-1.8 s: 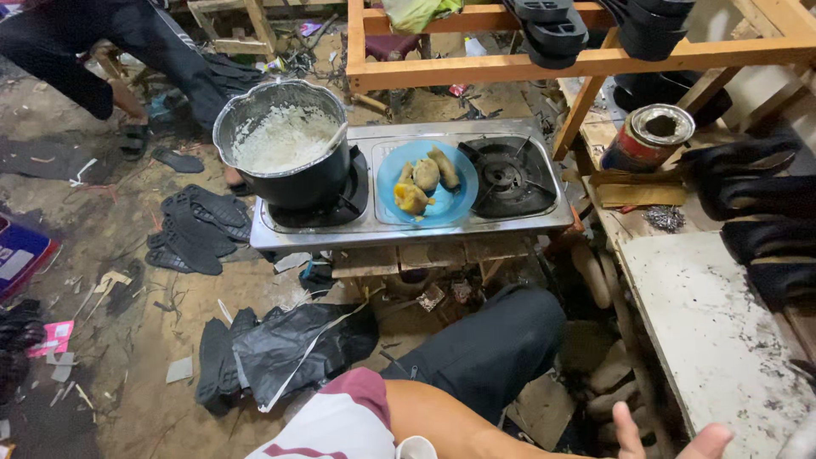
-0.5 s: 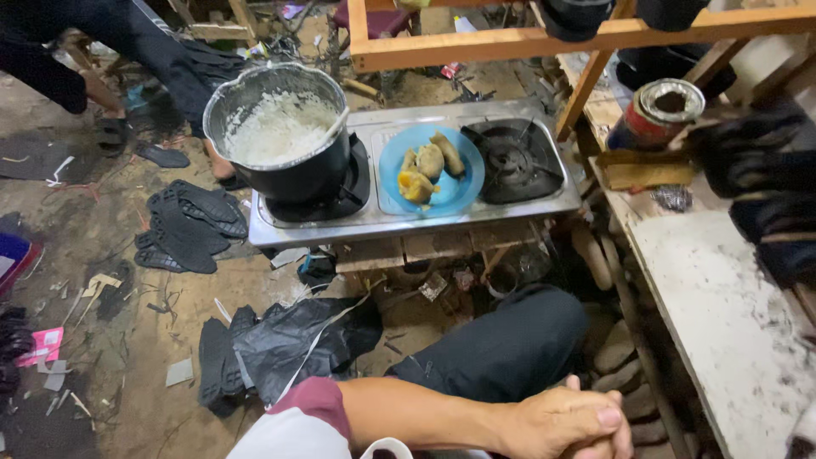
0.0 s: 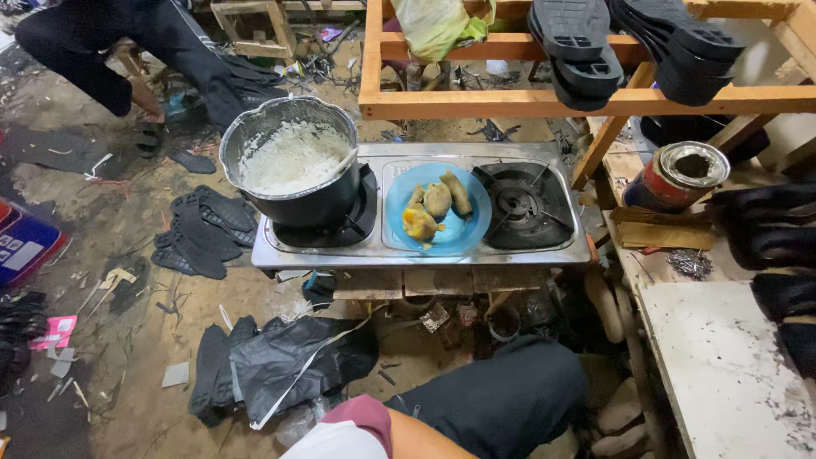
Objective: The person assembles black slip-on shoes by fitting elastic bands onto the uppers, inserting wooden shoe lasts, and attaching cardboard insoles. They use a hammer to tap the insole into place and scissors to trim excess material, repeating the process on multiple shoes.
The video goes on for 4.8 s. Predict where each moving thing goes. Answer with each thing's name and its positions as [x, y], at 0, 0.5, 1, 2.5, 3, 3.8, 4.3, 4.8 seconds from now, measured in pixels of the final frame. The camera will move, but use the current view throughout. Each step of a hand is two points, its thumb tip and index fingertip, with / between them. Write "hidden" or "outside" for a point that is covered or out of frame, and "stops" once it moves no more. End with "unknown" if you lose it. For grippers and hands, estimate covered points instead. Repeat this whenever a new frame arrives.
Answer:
black slip-on shoe on wooden last: [799, 344] [799, 344] [799, 344] [799, 344] [799, 344] outside [784, 438] [802, 449]

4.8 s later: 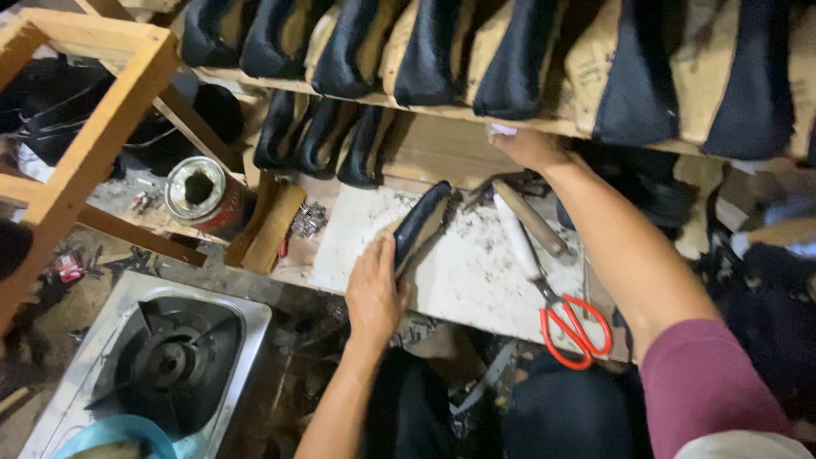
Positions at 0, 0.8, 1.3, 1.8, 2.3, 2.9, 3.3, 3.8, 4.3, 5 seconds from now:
black slip-on shoe on wooden last: [421, 226] [397, 234] [397, 234] [397, 234] [397, 234] [372, 258] outside outside outside outside
small plastic glue cup: [490, 187] [470, 271] [466, 282] [477, 271] stops
pink round lid: [504, 130] [471, 249] [463, 258] [505, 150] [503, 162] [511, 171] [511, 171] [511, 171] hidden hidden
black ruffled elastic band: hidden hidden hidden hidden hidden hidden hidden hidden [655, 307] [643, 350]
left hand: [404, 283]/[386, 237] [437, 299]/[406, 256] [474, 308]/[433, 247] [484, 309]/[433, 250] [450, 301]/[429, 254] [380, 291]/[354, 257] outside outside outside outside
right hand: [480, 133]/[487, 97] [457, 291]/[462, 232] [465, 305]/[452, 251] [483, 178]/[503, 139] [484, 179]/[496, 153] [520, 416]/[506, 373] outside/[534, 410] [621, 447]/[629, 425] [642, 343]/[642, 330] [689, 377]/[683, 357]

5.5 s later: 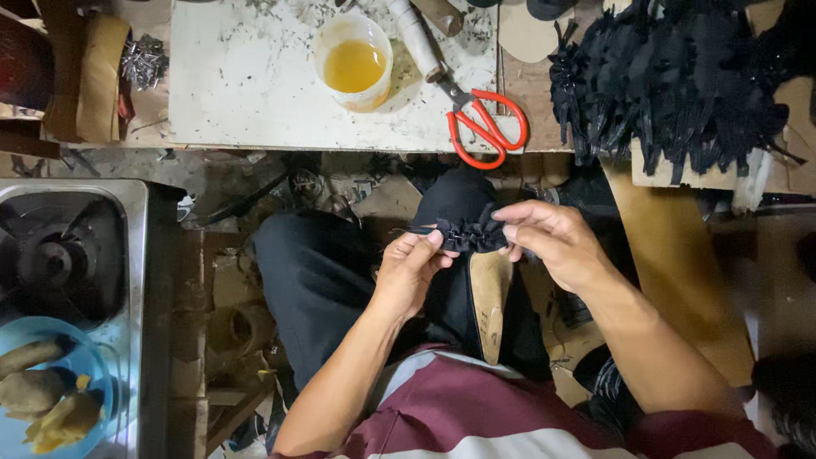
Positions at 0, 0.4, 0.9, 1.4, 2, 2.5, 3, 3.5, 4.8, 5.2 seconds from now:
black slip-on shoe on wooden last: [488, 287] [488, 287] [488, 287] [488, 287] [488, 287] [488, 287] [488, 287] [488, 287] [465, 272] [470, 273]
black ruffled elastic band: [469, 236] [473, 239] [490, 237] [488, 239] [485, 240] [479, 240] [473, 240] [469, 241] [453, 260] [456, 274]
left hand: [435, 237]/[443, 241] [440, 241]/[447, 239] [462, 236]/[457, 248] [462, 235]/[457, 251] [457, 237]/[453, 252] [448, 238]/[444, 252] [440, 238]/[441, 241] [430, 239]/[432, 239] [415, 255]/[416, 252] [419, 263]/[418, 261]
right hand: [511, 232]/[496, 219] [508, 247]/[502, 234] [526, 238]/[524, 233] [522, 246]/[520, 243] [521, 248]/[522, 247] [519, 249]/[528, 254] [514, 249]/[520, 247] [512, 247]/[516, 243] [496, 260]/[500, 253] [496, 268]/[502, 258]

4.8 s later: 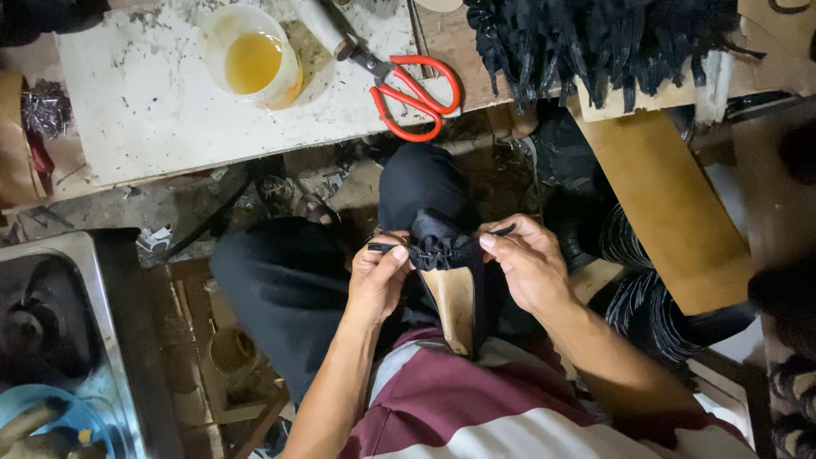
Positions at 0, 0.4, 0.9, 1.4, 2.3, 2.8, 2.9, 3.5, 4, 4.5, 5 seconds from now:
black slip-on shoe on wooden last: [449, 280] [452, 285] [473, 288] [522, 348] [524, 411] [527, 362] [514, 317] [410, 191] [401, 171] [402, 167] [411, 172]
black ruffled elastic band: [444, 250] [448, 266] [469, 283] [525, 379] [521, 378] [521, 335] [515, 302] [417, 183] [423, 160] [424, 155] [428, 160]
wooden-handled hammer: outside outside outside outside outside outside outside outside outside outside [480, 146]
left hand: [401, 252]/[402, 248] [407, 261]/[405, 258] [426, 275]/[423, 271] [471, 356]/[457, 343] [509, 379]/[505, 364] [491, 395]/[508, 332] [489, 351]/[504, 283] [403, 253]/[366, 191] [376, 214]/[362, 159] [370, 194]/[364, 152] [380, 210]/[370, 158]
right hand: [491, 241]/[494, 232] [491, 252]/[496, 239] [520, 272]/[516, 257] [546, 377]/[544, 318] [564, 425]/[543, 375] [558, 389]/[533, 332] [550, 342]/[530, 287] [534, 136]/[529, 109] outside outside [514, 180]/[512, 143]

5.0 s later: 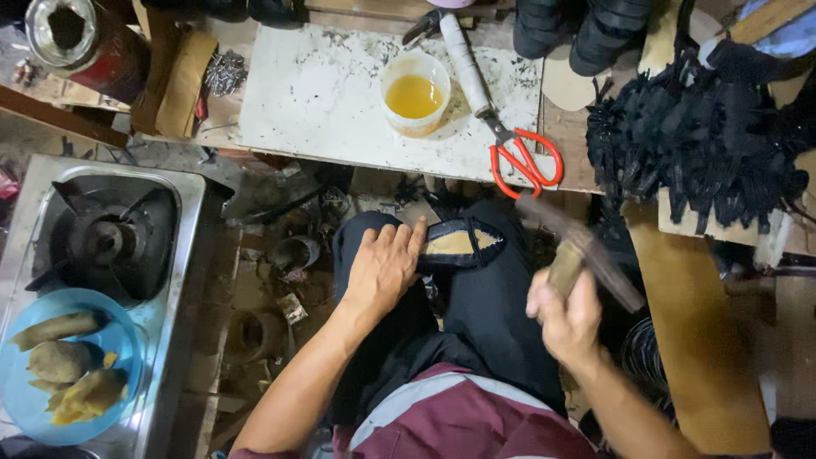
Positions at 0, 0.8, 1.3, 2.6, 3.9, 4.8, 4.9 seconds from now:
wooden-handled hammer: [570, 261] [526, 271] [524, 276] [523, 286] [518, 285] [527, 267] [506, 244]
tan cardboard insole strip: hidden [198, 60] [198, 60] [221, 54] [204, 52] [424, 265] [425, 268]
left hand: [413, 266]/[421, 219] [200, 92]/[189, 95] [201, 103]/[176, 97] [226, 86]/[205, 79] [205, 86]/[193, 85] [391, 270]/[396, 258] [393, 273]/[396, 260]
right hand: [543, 283]/[550, 252] [513, 299]/[527, 270] [510, 302]/[525, 274] [508, 309]/[532, 278] [504, 310]/[524, 284] [487, 300]/[510, 274] [469, 286]/[490, 255]

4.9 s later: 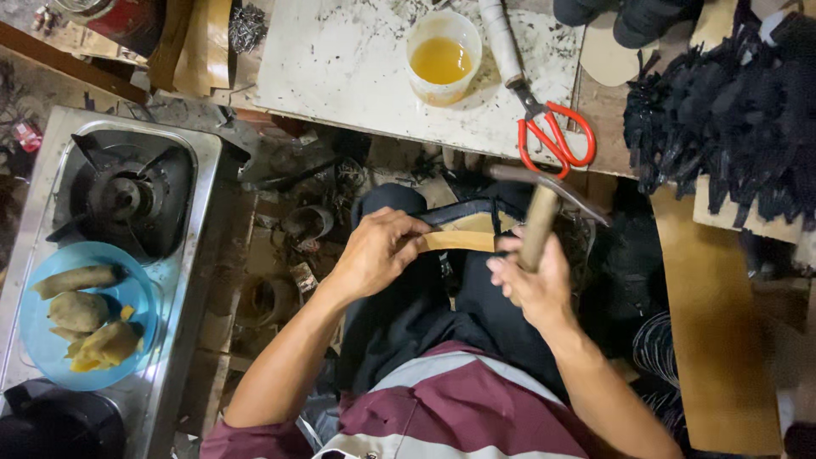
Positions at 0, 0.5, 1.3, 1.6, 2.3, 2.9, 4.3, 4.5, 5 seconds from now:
black slip-on shoe on wooden last: [467, 223] [454, 224] [449, 230] [448, 231] [446, 236] [436, 238] [449, 224] [448, 227] [483, 235]
wooden-handled hammer: [541, 222] [553, 180] [543, 192] [537, 196] [468, 278] [515, 271] [501, 289] [462, 267] [571, 92]
tan cardboard insole strip: [455, 241] [458, 224] [451, 230] [448, 231] [446, 235] [438, 238] [444, 226] [448, 228] [487, 251]
left hand: [420, 245]/[424, 232] [386, 234]/[390, 210] [405, 240]/[389, 218] [403, 238]/[389, 220] [400, 242]/[386, 226] [394, 244]/[380, 228] [397, 230]/[385, 216] [395, 232]/[388, 216] [470, 265]/[489, 212]
right hand: [496, 263]/[521, 233] [515, 220]/[535, 193] [503, 228]/[527, 203] [504, 225]/[523, 216] [470, 305]/[483, 265] [503, 304]/[526, 266] [477, 297]/[485, 263] [462, 290]/[472, 251] [574, 135]/[587, 92]

